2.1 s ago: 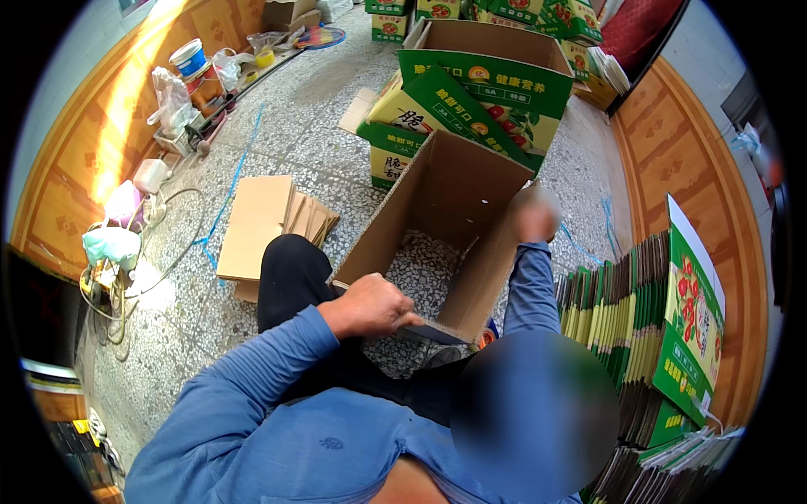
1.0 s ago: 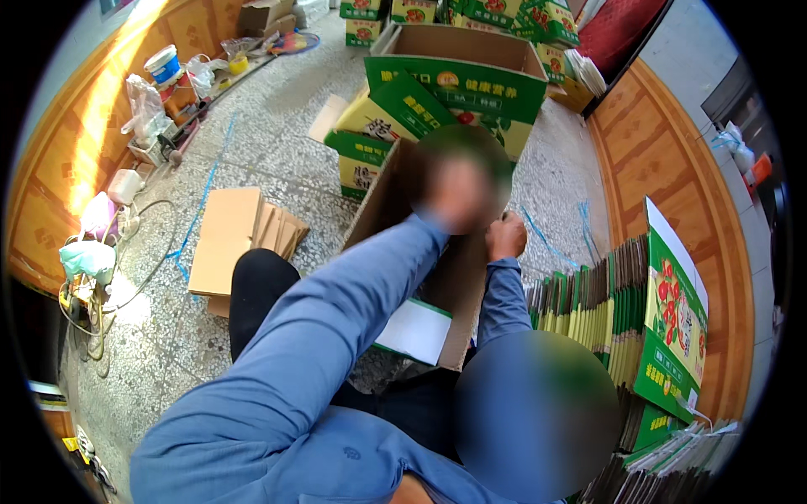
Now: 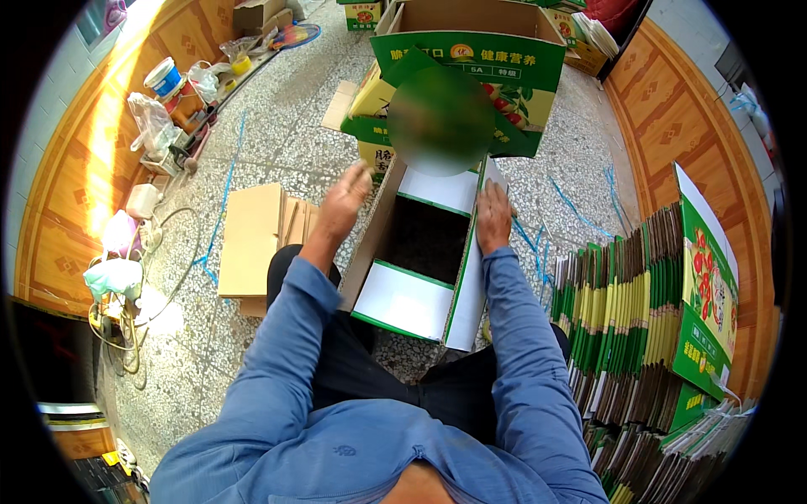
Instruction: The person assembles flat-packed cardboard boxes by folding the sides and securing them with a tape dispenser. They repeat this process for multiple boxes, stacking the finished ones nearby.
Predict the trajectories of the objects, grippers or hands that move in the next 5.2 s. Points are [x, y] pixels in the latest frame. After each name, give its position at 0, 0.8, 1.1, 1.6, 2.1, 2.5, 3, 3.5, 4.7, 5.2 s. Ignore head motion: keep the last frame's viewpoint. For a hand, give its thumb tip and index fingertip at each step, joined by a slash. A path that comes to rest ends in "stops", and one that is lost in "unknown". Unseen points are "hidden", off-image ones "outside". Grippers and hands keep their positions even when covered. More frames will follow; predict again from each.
green printed cardboard box with white bottom flaps: [422, 246] [431, 249] [432, 247] [428, 250] [424, 259] [441, 252] stops
blue and orange tape dispenser: [498, 322] [498, 322] [498, 322] [498, 322] [490, 313] [541, 231] [452, 217] [442, 216] [432, 211] [440, 203]
left hand: [379, 189]/[377, 178] [441, 247]/[440, 219] [437, 242]/[445, 221] [430, 243]/[444, 226] [433, 247]/[447, 229] [445, 248]/[452, 232] [428, 221]/[429, 223] [427, 198]/[440, 214] [368, 225]/[365, 232] [386, 249]/[378, 247]
right hand: [477, 194]/[485, 183] [455, 213]/[472, 198] [464, 231]/[473, 218] [503, 350]/[509, 347] [485, 338]/[496, 330] [543, 246]/[548, 229] [473, 236]/[474, 200] [475, 234]/[467, 196] [477, 229]/[453, 201] [476, 235]/[453, 204]

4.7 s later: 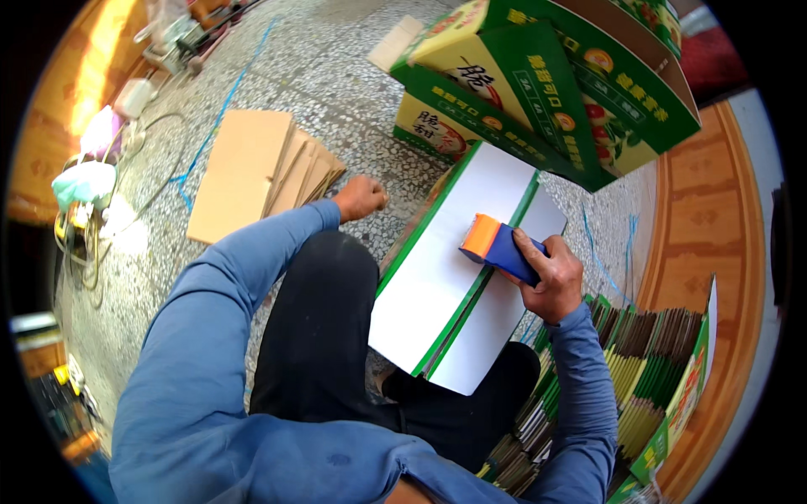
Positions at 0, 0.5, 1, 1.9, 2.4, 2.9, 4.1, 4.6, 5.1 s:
green printed cardboard box with white bottom flaps: [460, 267] [458, 265] [471, 269] [466, 271] [474, 243] [479, 231] [452, 222] [447, 215] [447, 215]
blue and orange tape dispenser: [501, 249] [501, 250] [496, 259] [594, 340] [567, 283] [579, 217] [528, 209] [526, 227] [527, 224]
left hand: [388, 198]/[381, 204] [398, 229]/[389, 222] [530, 250]/[557, 252] [549, 255]/[553, 253] [528, 162]/[525, 158] [495, 140]/[496, 129] [468, 148]/[467, 134] [484, 140]/[479, 163] [512, 181]/[517, 205]
right hand: [528, 271]/[518, 232] [522, 276]/[517, 236] [512, 281]/[504, 245] [602, 359]/[599, 328] [568, 302]/[585, 294] [571, 230]/[587, 228] [526, 227]/[561, 201] [531, 252]/[552, 218] [543, 254]/[554, 213]

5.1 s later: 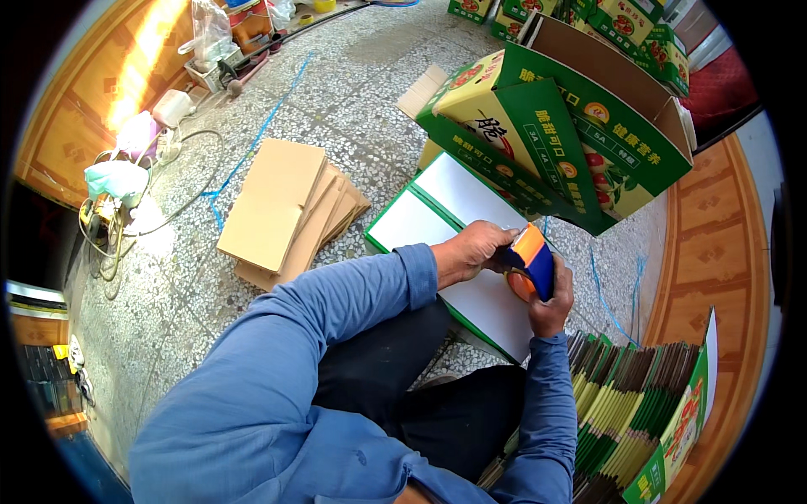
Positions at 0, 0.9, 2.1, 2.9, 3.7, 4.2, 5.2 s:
green printed cardboard box with white bottom flaps: [454, 255] [454, 255] [487, 263] [482, 263] [487, 269] [494, 271] [480, 264]
blue and orange tape dispenser: [528, 262] [476, 235] [579, 315] [585, 335] [567, 338] [555, 362] [511, 346]
left hand: [516, 224]/[521, 245] [391, 192]/[385, 205] [444, 180]/[417, 178] [575, 296]/[569, 274] [576, 296]/[581, 278] stops
right hand: [543, 290]/[553, 253] [491, 254]/[490, 216] [585, 340]/[595, 312] [590, 358]/[599, 335] [580, 356]/[586, 336] [557, 377]/[572, 358] [508, 352]/[516, 346]

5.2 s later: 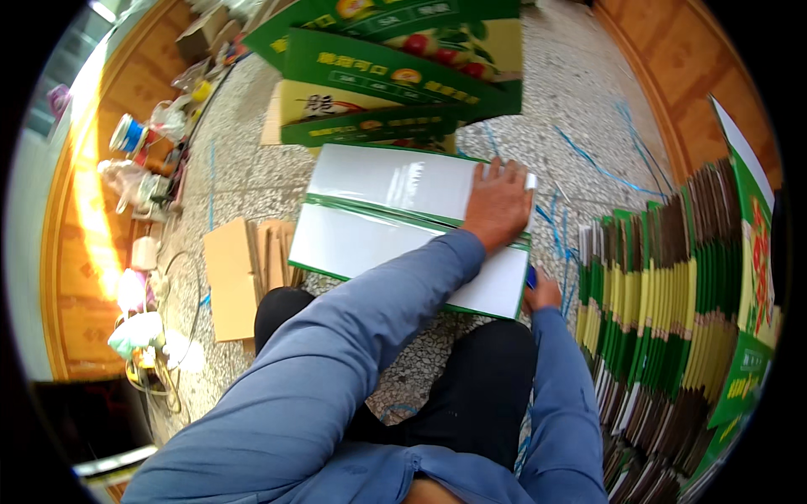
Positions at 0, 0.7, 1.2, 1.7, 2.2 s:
green printed cardboard box with white bottom flaps: [410, 227] [418, 221] [397, 299] [405, 264] [409, 252]
blue and orange tape dispenser: [531, 277] hidden hidden hidden [517, 357]
left hand: [528, 193]/[521, 167] [320, 154]/[332, 160] [312, 235]/[329, 240] [249, 267]/[267, 255] [311, 244]/[310, 239]
right hand: [526, 287]/[532, 275] [549, 203]/[546, 207] [508, 267]/[490, 268] [567, 310]/[550, 296] [518, 290]/[522, 271]

